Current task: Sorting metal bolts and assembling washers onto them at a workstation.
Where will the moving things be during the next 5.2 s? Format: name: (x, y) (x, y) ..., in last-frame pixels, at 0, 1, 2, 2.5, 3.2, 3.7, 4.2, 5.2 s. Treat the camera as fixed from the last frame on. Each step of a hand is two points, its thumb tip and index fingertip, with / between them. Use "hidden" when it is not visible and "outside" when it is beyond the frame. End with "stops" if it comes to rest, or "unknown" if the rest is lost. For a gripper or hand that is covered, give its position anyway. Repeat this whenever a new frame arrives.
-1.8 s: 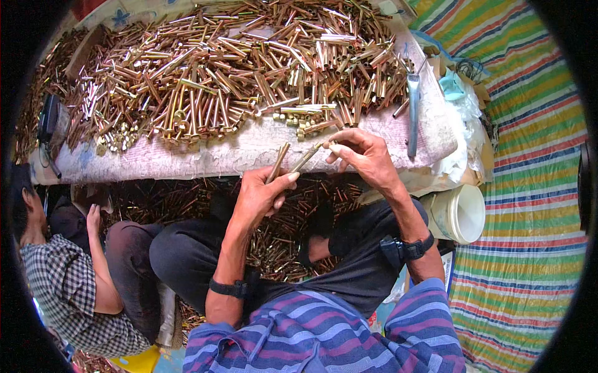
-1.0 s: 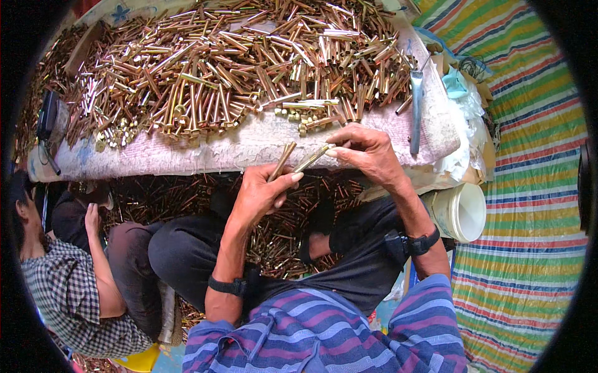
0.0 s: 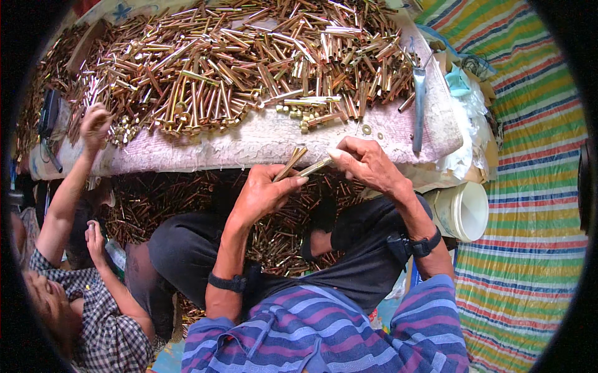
brass-colored bolt: (293, 163) (295, 165) (309, 167) (312, 158) (306, 144) (318, 147) (312, 146) (302, 143)
brass-colored bolt: (287, 164) (288, 166) (294, 158) (289, 153) (278, 151) (293, 151) (287, 150) (283, 149)
metal sleeve tube: hidden hidden hidden hidden (336, 119) (345, 121) (332, 127) (307, 139)
left hand: (305, 181)/(302, 185) (302, 181)/(299, 184) (307, 172)/(307, 183) (298, 164)/(304, 173) (293, 161)/(296, 163) (303, 165)/(306, 167) (296, 165)/(301, 170) (297, 159)/(299, 165)
right hand: (337, 152)/(345, 165) (331, 156)/(343, 174) (314, 157)/(314, 164) (330, 133)/(327, 138) (337, 115)/(339, 113) (352, 110)/(346, 115) (311, 147)/(311, 149) (330, 130)/(327, 126)

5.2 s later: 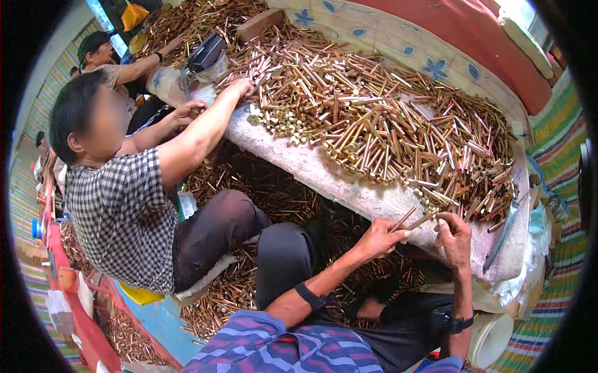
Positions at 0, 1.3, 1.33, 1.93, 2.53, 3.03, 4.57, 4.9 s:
brass-colored bolt: (418, 223) (421, 236) (421, 236) (420, 239) (417, 241) stops
brass-colored bolt: (403, 220) (403, 229) (402, 229) (402, 231) (400, 232) (402, 238) (403, 234) (401, 230)
metal sleeve tube: (421, 221) (425, 235) (425, 235) (423, 239) (420, 241) stops
left hand: (410, 232)/(406, 238) (405, 244)/(403, 243) (406, 244)/(403, 244) (403, 246)/(403, 244) (400, 247)/(399, 244) (402, 249)/(401, 247) (403, 248)/(402, 249) (405, 241)/(402, 246)
right hand: (439, 223)/(438, 218) (442, 239)/(441, 230) (442, 240)/(441, 231) (441, 245)/(441, 235) (440, 244)/(437, 240) (437, 241)/(439, 251) (434, 238)/(434, 249) (440, 237)/(440, 259)

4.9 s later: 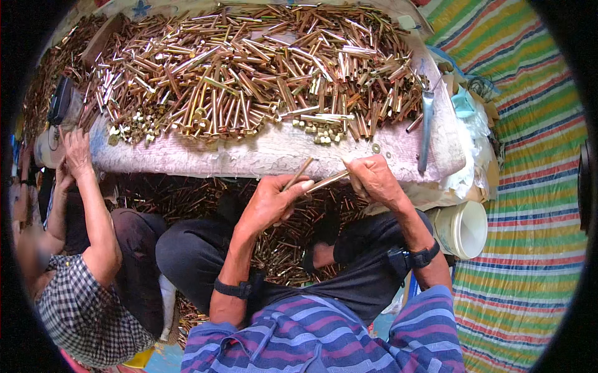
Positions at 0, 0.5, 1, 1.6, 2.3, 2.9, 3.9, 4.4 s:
brass-colored bolt: (298, 174) (300, 178) (309, 165) (300, 154) (303, 158) (307, 163) (307, 160) (305, 159)
metal sleeve tube: hidden hidden hidden hidden (340, 144) (344, 145) (310, 158) (307, 157)
left hand: (308, 184)/(309, 190) (311, 184)/(307, 199) (306, 181)/(307, 187) (295, 170)/(300, 178) (297, 173)/(302, 179) (298, 179)/(300, 182) (298, 176)/(303, 183) (297, 173)/(298, 184)
right hand: (348, 163)/(360, 186) (320, 160)/(314, 155) (326, 146)/(325, 147) (336, 132)/(345, 128) (363, 141)/(359, 138) (366, 137)/(360, 137) (330, 139)/(327, 133) (329, 136)/(333, 130)

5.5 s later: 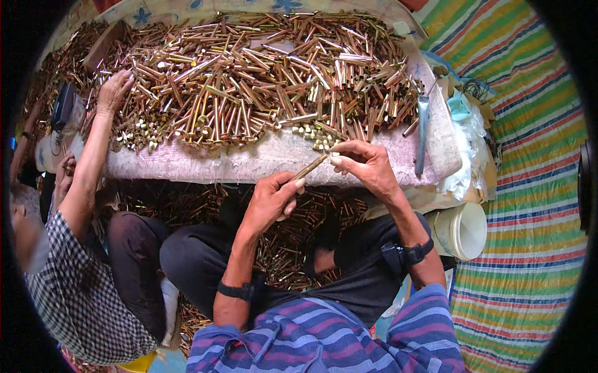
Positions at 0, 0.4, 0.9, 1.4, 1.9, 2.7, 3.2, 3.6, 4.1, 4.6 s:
brass-colored bolt: (310, 168) (315, 172) (318, 177) (315, 179) (315, 180) (310, 192) (312, 191) (301, 194) (296, 194) (294, 201)
metal sleeve tube: (313, 166) (318, 170) (321, 175) (318, 177) (318, 179) (312, 191) (314, 191) (303, 192) (298, 192) (297, 198)
small brass nut: (331, 154) (332, 162) (335, 167) (332, 169) (331, 171) hidden hidden hidden hidden hidden
left hand: (300, 182)/(302, 191) (303, 185)/(308, 187) (306, 190)/(307, 201) (300, 190)/(304, 197) (298, 193)/(302, 199) (296, 203)/(299, 210) (304, 201)/(304, 212) (295, 203)/(295, 215) (292, 203)/(293, 208) (287, 215)/(287, 207)
right hand: (339, 160)/(334, 151) (339, 168)/(332, 157) (341, 173)/(335, 165) (338, 173)/(331, 165) (335, 175)/(331, 169) (325, 180)/(337, 185) (325, 174)/(335, 190) (317, 179)/(327, 195) (311, 175)/(329, 198) (301, 179)/(326, 198)

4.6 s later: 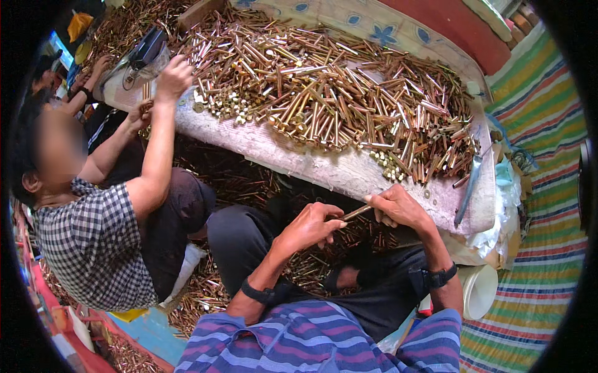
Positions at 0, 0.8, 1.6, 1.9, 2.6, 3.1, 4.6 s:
bunch of brass-colored bolts: (322, 131) (314, 130) (315, 131) (315, 134) (313, 137) (320, 140) (387, 165)
left hand: (345, 224)/(344, 218) (296, 139)/(289, 113) (300, 140)/(294, 123) (300, 142)/(300, 124) (298, 147)/(293, 141) (297, 148)/(298, 144) (372, 197)/(373, 160)
right hand: (369, 197)/(382, 219) (308, 122)/(333, 127) (310, 114)/(335, 136) (310, 115)/(332, 127) (313, 119)/(332, 133) (325, 129)/(340, 142) (376, 169)/(380, 165)

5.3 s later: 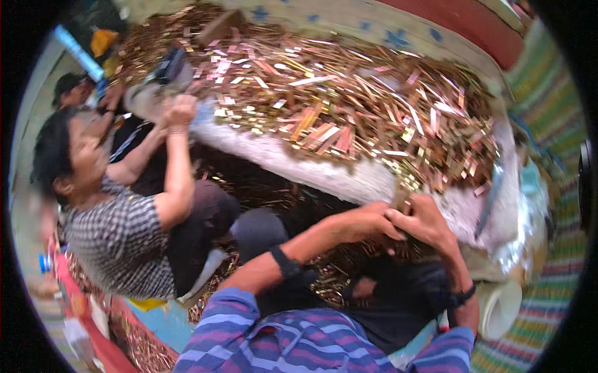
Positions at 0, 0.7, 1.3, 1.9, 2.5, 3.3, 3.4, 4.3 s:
bunch of brass-colored bolts: (400, 203) (402, 189) (394, 211) (393, 210) (382, 196) (371, 191) (367, 189) (357, 182)
brass-colored bolt: hidden hidden hidden (408, 211) (426, 206) (412, 197) (406, 197) (396, 182)
left hand: (400, 236)/(408, 226) (400, 224)/(408, 215) (399, 235)/(404, 229) (398, 231)/(407, 224) (401, 209)/(401, 215) (396, 205)/(394, 205) (391, 204)/(390, 204) (380, 194)/(379, 193)
right hand: (389, 213)/(397, 212) (395, 200)/(401, 193) (399, 223)/(402, 215) (407, 219)/(404, 203) (426, 195)/(424, 196) (428, 177)/(425, 178) (424, 179)/(426, 176) (449, 176)/(445, 175)

